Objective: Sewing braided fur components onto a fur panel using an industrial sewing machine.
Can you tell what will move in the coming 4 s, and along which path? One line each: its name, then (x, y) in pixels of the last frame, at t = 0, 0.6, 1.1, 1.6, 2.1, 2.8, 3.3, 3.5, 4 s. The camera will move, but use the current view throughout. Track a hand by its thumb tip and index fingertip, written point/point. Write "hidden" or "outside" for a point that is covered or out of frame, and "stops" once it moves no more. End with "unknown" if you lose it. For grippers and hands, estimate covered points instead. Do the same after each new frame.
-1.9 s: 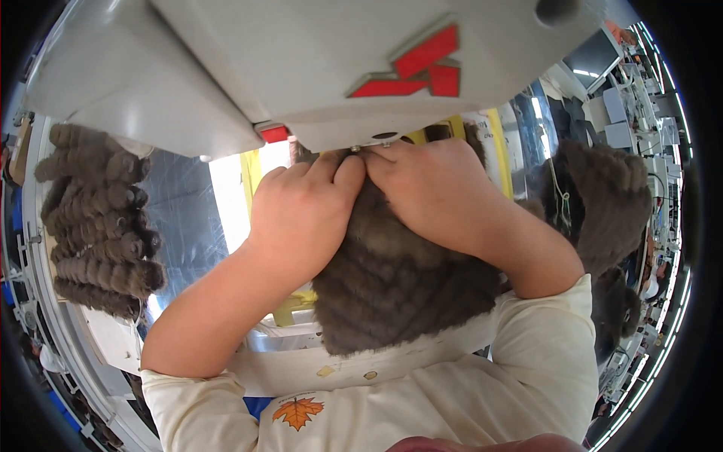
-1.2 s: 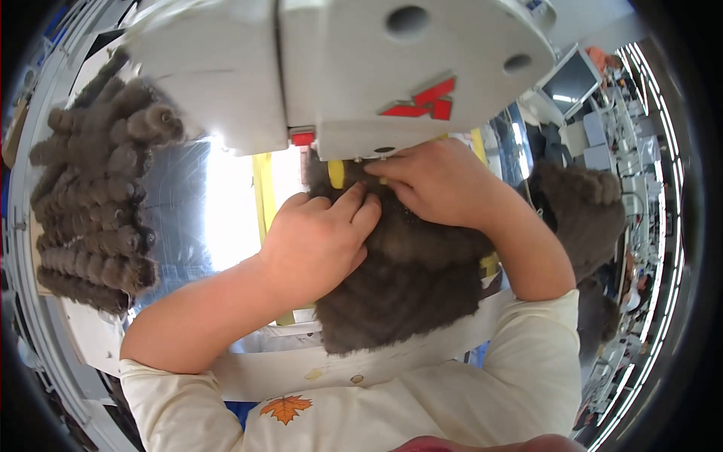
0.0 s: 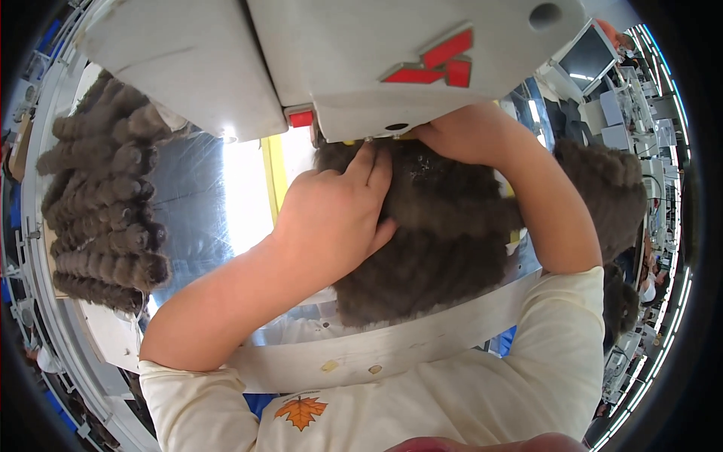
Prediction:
square brown fur panel: (420, 237) (408, 239) (399, 239) (385, 240) (388, 251) (409, 261) (420, 263) (373, 279) (373, 279)
braided brown fur strip: (435, 212) (418, 208) (384, 216) (370, 221) (373, 234) (394, 258) (406, 241) (421, 241) (362, 252)
left hand: (375, 225)/(378, 154) (359, 221)/(353, 151) (312, 198)/(322, 129) (304, 200)/(313, 125) (300, 209)/(326, 132) (317, 227)/(339, 149) (370, 249)/(391, 181) (398, 251)/(399, 230) (330, 271)/(330, 238)
right hand: (415, 123)/(394, 106) (415, 121)/(397, 108) (397, 172)/(355, 152) (385, 172)/(358, 159) (389, 187)/(366, 176) (384, 229)/(381, 192) (459, 245)/(460, 243) (465, 237)/(464, 235) (477, 232)/(469, 220)

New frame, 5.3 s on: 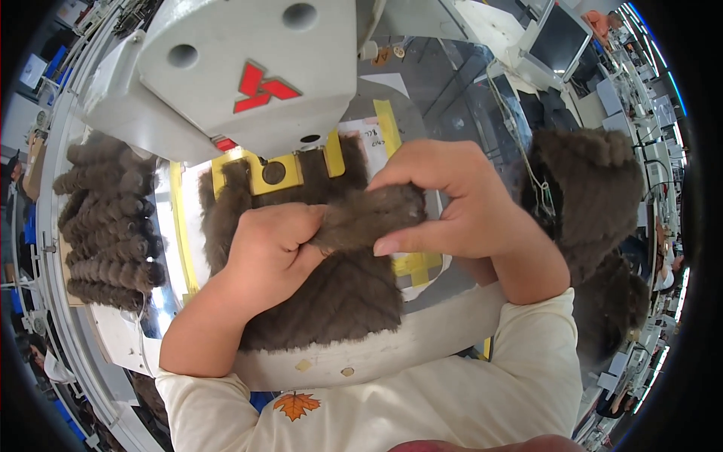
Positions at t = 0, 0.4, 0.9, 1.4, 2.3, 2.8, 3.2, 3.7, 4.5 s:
square brown fur panel: (322, 277) (322, 277) (322, 277) (322, 277) (327, 271) (320, 272) (326, 273) (335, 270) (324, 279)
braided brown fur strip: (328, 229) (340, 243) (330, 252) (308, 273) (305, 271) (306, 270) (307, 267) (310, 267) (319, 278)
left hand: (333, 244)/(329, 224) (348, 260)/(342, 233) (339, 212)/(336, 210) (304, 209)/(320, 182) (299, 195)/(308, 180) (305, 198)/(309, 186) (300, 197)/(308, 184) (306, 192)/(309, 187) (308, 223)/(325, 189)
right hand: (380, 245)/(381, 200) (372, 257)/(372, 226) (362, 177)/(357, 173) (326, 150)/(328, 129) (331, 137)/(335, 129) (359, 178)/(337, 171) (357, 174)/(337, 171) (357, 168)/(340, 167) (357, 162)/(339, 160)

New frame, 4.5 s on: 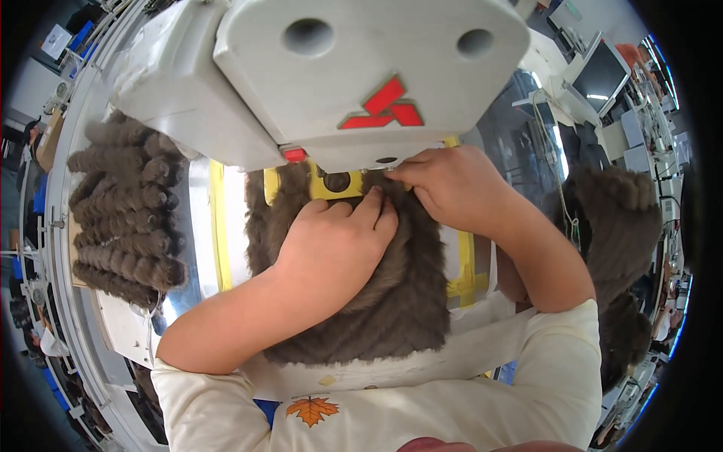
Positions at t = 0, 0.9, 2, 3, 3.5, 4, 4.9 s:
square brown fur panel: (373, 299) (378, 282) (367, 278) (371, 297) (369, 303) (382, 305) (460, 314)
braided brown fur strip: (364, 296) (394, 249) (344, 275) (352, 306) (373, 291) (356, 288) (469, 287)
left hand: (359, 239)/(381, 205) (358, 229)/(376, 195) (339, 216)/(346, 199) (343, 243)/(354, 223) (351, 245)/(363, 216) (348, 241)/(358, 218) (423, 338)/(448, 309)
right hand: (416, 181)/(395, 176) (422, 143)/(407, 138) (405, 201)/(376, 191) (406, 225)/(384, 218) (416, 218)/(392, 214) (407, 239)/(388, 211) (504, 266)/(510, 244)

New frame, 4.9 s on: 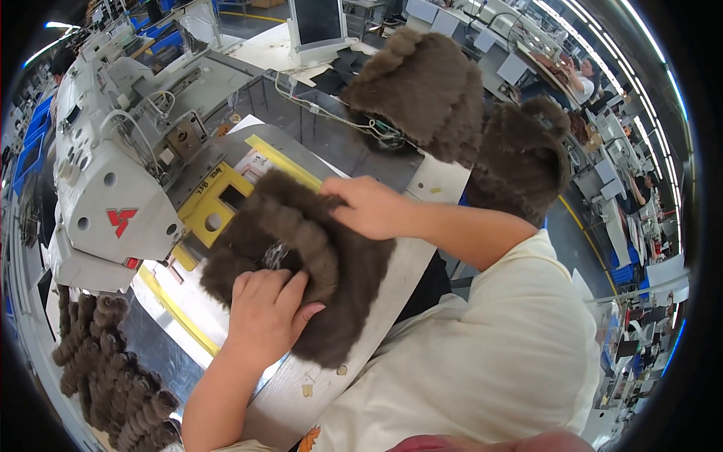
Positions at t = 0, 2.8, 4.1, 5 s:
square brown fur panel: (305, 271) hidden hidden (426, 94)
square brown fur panel with black tabs: hidden outside outside (195, 387)
left hand: (317, 308)/(304, 275) outside outside outside

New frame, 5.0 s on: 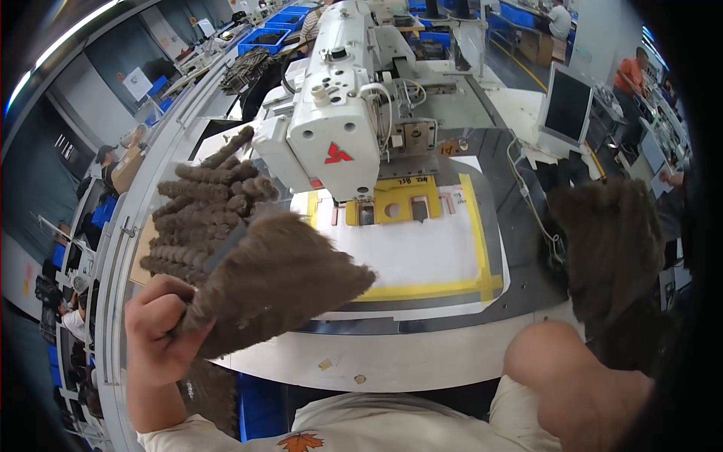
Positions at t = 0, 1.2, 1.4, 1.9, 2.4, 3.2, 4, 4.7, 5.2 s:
square brown fur panel with black tabs: (277, 282) (425, 254) (424, 271) (409, 335) (409, 315) (406, 325) (410, 323) (411, 304) (412, 308)
left hand: (210, 320)/(180, 327) (246, 202)/(290, 215) (339, 261)/(333, 196) (320, 325)/(322, 293) (355, 270)/(350, 255) (356, 247)/(363, 239) (335, 218)/(323, 221) (332, 238)/(325, 226) (361, 256)/(357, 252)

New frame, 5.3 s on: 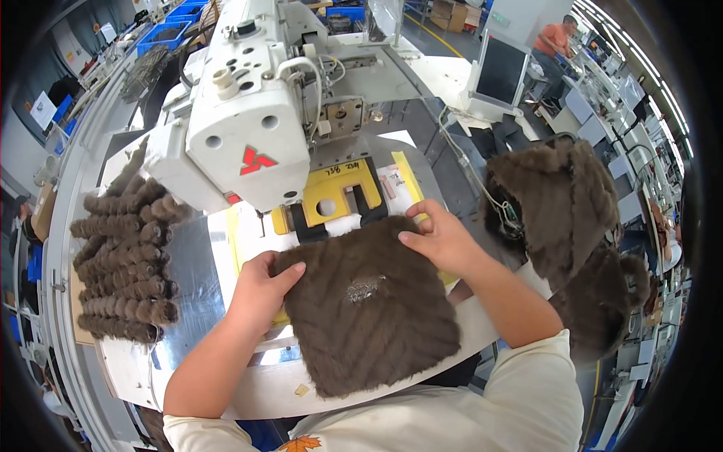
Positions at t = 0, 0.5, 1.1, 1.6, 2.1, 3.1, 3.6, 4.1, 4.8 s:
left hand: (301, 264)/(298, 267) (296, 257)/(287, 243) (287, 266)/(294, 251) (289, 262)/(296, 241) (288, 266)/(295, 244) (287, 261)/(287, 247) (282, 280)/(277, 258) (280, 277)/(280, 257) (279, 284)/(279, 261)
right hand: (402, 238)/(409, 221) (396, 228)/(391, 215) (403, 237)/(392, 224) (400, 233)/(386, 205) (402, 235)/(400, 210) (403, 226)/(412, 217) (398, 228)/(397, 208) (384, 211)/(381, 203) (398, 237)/(393, 228)

